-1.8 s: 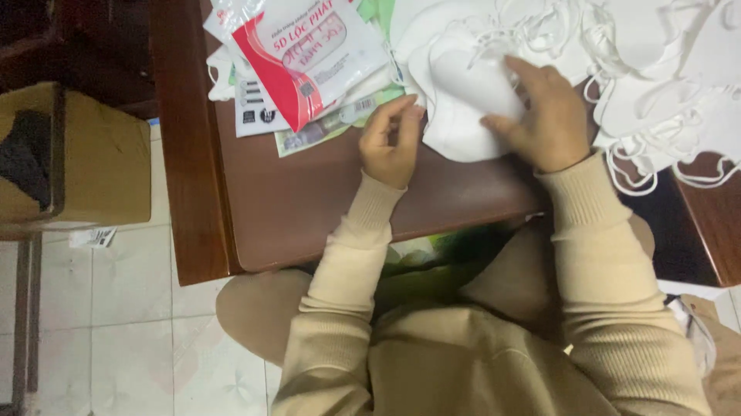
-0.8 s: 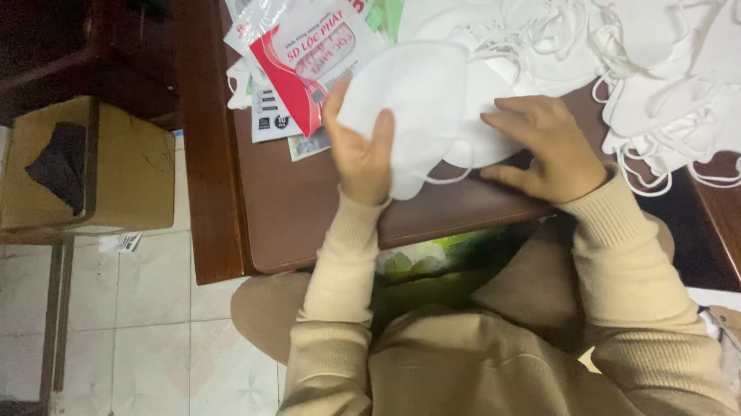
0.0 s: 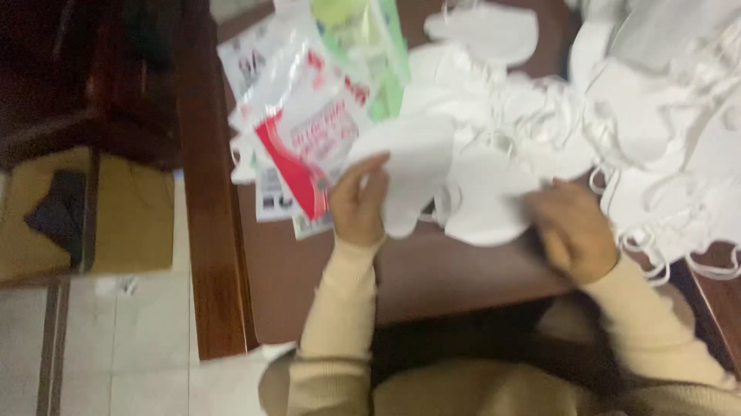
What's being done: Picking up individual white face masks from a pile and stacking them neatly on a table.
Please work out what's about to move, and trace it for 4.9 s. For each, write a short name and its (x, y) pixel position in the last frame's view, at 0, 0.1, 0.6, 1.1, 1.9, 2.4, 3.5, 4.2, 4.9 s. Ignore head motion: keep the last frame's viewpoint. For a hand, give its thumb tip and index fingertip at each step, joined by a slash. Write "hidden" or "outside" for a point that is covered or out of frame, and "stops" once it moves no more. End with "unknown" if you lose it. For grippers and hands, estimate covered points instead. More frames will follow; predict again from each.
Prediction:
white folded face mask: (403, 168) (398, 148) (382, 120) (387, 121) (386, 125) hidden hidden hidden hidden
white folded face mask: (489, 202) (489, 202) (462, 170) (448, 196) (445, 233) (426, 150) (394, 140) (405, 139) (396, 139)
white folded face mask: hidden hidden hidden (470, 126) (470, 126) (470, 126) (470, 126) (470, 126) (498, 107)
left hand: (380, 172)/(382, 158) (376, 154)/(377, 140) (344, 116)/(357, 106) (348, 119)/(361, 108) (349, 124)/(365, 113) (405, 138)/(405, 124) (359, 130)/(363, 113) (375, 130)/(379, 116) (364, 128)/(368, 117)
right hand: (549, 218)/(524, 205) (538, 203)/(541, 176) (478, 232)/(469, 175) (469, 241)/(468, 234) (440, 224)/(441, 216) (454, 123)/(458, 128) (465, 121)/(476, 118) (560, 88)/(584, 56) (440, 165)/(447, 149)

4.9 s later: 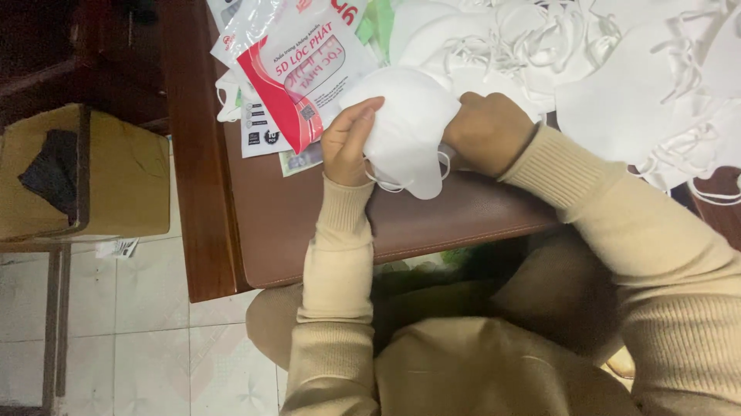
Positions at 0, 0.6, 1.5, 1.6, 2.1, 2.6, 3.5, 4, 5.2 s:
white folded face mask: (519, 97) (549, 78) (455, 137) (457, 124) (454, 132) (468, 128) (469, 125) (458, 118) (452, 107)
left hand: (369, 112)/(374, 99) (374, 111)/(382, 101) (390, 94)/(417, 83) (406, 99)/(425, 98) (408, 102)/(420, 89) (398, 100)/(412, 114) (422, 117)/(429, 103) (405, 111)/(408, 95) (399, 109)/(402, 92)
right hand: (448, 152)/(457, 135) (601, 21)/(617, 31) (472, 128)/(479, 110) (481, 114)/(494, 94) (476, 129)/(489, 91) (497, 121)/(509, 78) (505, 94)/(510, 85) (493, 128)/(509, 83) (499, 108)/(501, 108)

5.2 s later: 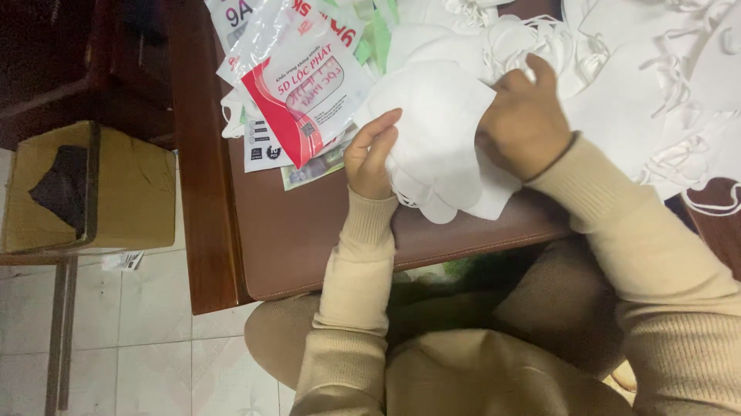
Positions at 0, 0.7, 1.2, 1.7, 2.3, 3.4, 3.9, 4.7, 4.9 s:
white folded face mask: (440, 133) (431, 136) (422, 130) hidden hidden hidden hidden hidden hidden
white folded face mask: (492, 185) (491, 205) (521, 120) (482, 134) (417, 135) (431, 138) hidden hidden hidden
white folded face mask: hidden hidden hidden hidden (490, 178) (540, 90) (446, 131) (438, 146) (436, 147)
left hand: (393, 132)/(396, 115) (389, 129)/(390, 113) (388, 134)/(392, 119) (407, 134)/(419, 121) (387, 128)/(349, 96) (403, 135)/(410, 121) (411, 131)/(417, 126) (391, 129)/(401, 122) (391, 131)/(399, 122)
right hand: (490, 129)/(492, 129) (477, 176)/(471, 162) (533, 91)/(542, 74) (509, 101)/(518, 87) (476, 158)/(474, 103) (563, 67)/(586, 45) (464, 137)/(478, 113) (483, 169)/(485, 120) (485, 154)/(494, 120)

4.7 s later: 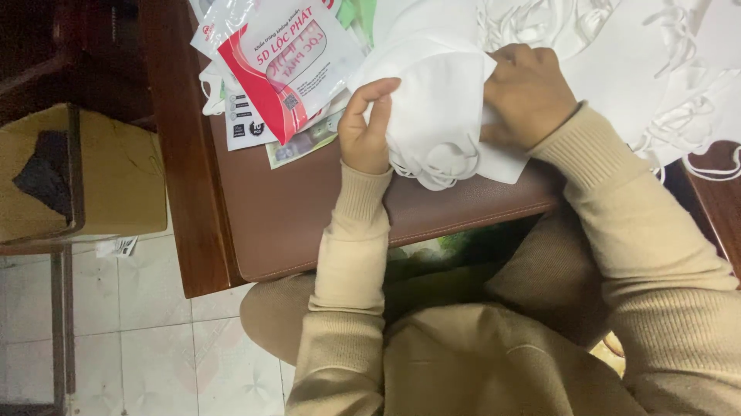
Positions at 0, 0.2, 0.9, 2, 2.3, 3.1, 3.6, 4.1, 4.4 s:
white folded face mask: (501, 159) (501, 159) (501, 195) (453, 121) (436, 115) (426, 114) (420, 105) hidden hidden
white folded face mask: hidden hidden hidden hidden hidden (489, 95) (534, 56) (455, 126) (463, 143)
left hand: (383, 94)/(393, 85) (383, 95)/(392, 85) (374, 95)/(381, 83) (410, 99)/(403, 85) (398, 98)/(370, 60) (383, 99)/(384, 89) (386, 98)/(388, 85) (428, 114)/(427, 124) (437, 128)/(415, 145)
right hand: (482, 136)/(484, 83) (483, 120)/(493, 82) (474, 182)/(484, 148) (473, 87)/(489, 68) (492, 63)/(499, 52) (474, 109)/(477, 73) (550, 30)/(567, 7) (484, 88)/(495, 50) (484, 130)/(487, 66)

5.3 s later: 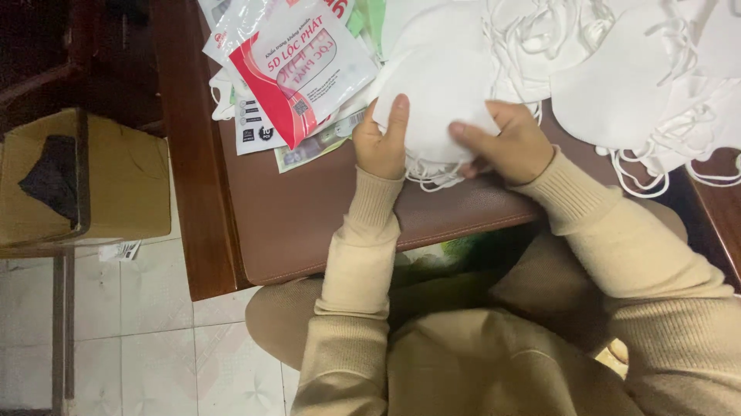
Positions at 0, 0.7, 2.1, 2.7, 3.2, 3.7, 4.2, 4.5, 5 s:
white folded face mask: (438, 98) (427, 109) (427, 113) (421, 99) hidden hidden hidden hidden hidden
white folded face mask: hidden hidden (496, 54) (527, 71) (413, 102) (337, 130) hidden hidden hidden
white folded face mask: hidden hidden hidden hidden hidden (344, 48) (404, 81) (412, 114) (416, 108)
left hand: (401, 94)/(408, 101) (377, 100)/(380, 88) (387, 103)/(393, 91) (375, 100)/(384, 83) (362, 102)/(342, 88) (315, 126)/(306, 124) (348, 108)/(365, 101) (392, 101)/(393, 88) (393, 101)/(376, 76)
right hand: (452, 126)/(457, 137) (461, 81)/(454, 52) (509, 54)/(533, 22) (546, 68)/(550, 44) (468, 74)/(470, 56) (370, 77)/(368, 51) (423, 86)/(430, 55) (413, 127)/(419, 96) (448, 113)/(451, 65)

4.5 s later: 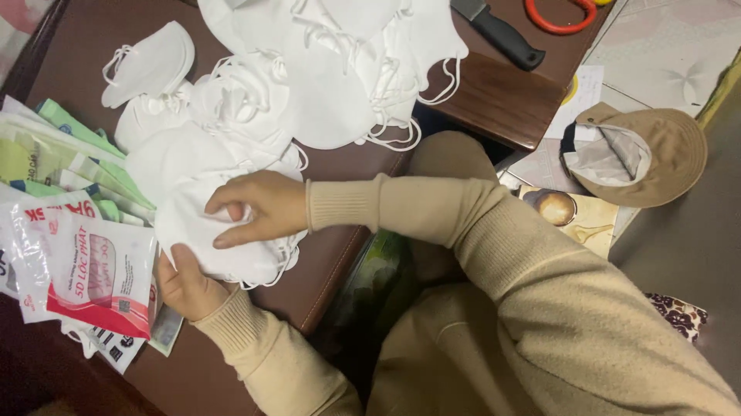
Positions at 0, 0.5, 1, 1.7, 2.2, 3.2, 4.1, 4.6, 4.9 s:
white folded face mask: (211, 231) (219, 219) (222, 225) (234, 225) (228, 233) hidden hidden hidden hidden
white folded face mask: hidden hidden (267, 181) (272, 170) (276, 160) (232, 226) (205, 245) (201, 248) (198, 251)
bunch of white face masks: (243, 102) (243, 102) (243, 102) (243, 102) (243, 102) (243, 102) (243, 102) (216, 125) (230, 112)
left hand: (178, 242)/(175, 229) (191, 232)/(160, 227) (187, 236)/(176, 226) (192, 233)/(185, 223) (187, 246)/(179, 235) (184, 235)/(183, 222) (153, 265)/(142, 248) (157, 266)/(147, 253) (145, 268)/(143, 256)
right hand: (220, 240)/(208, 212) (264, 188)/(232, 157) (266, 176)/(258, 169) (277, 179)/(257, 167) (270, 148)/(264, 122) (247, 185)/(247, 183) (236, 217)/(216, 175) (227, 148)/(177, 129) (238, 140)/(183, 113)

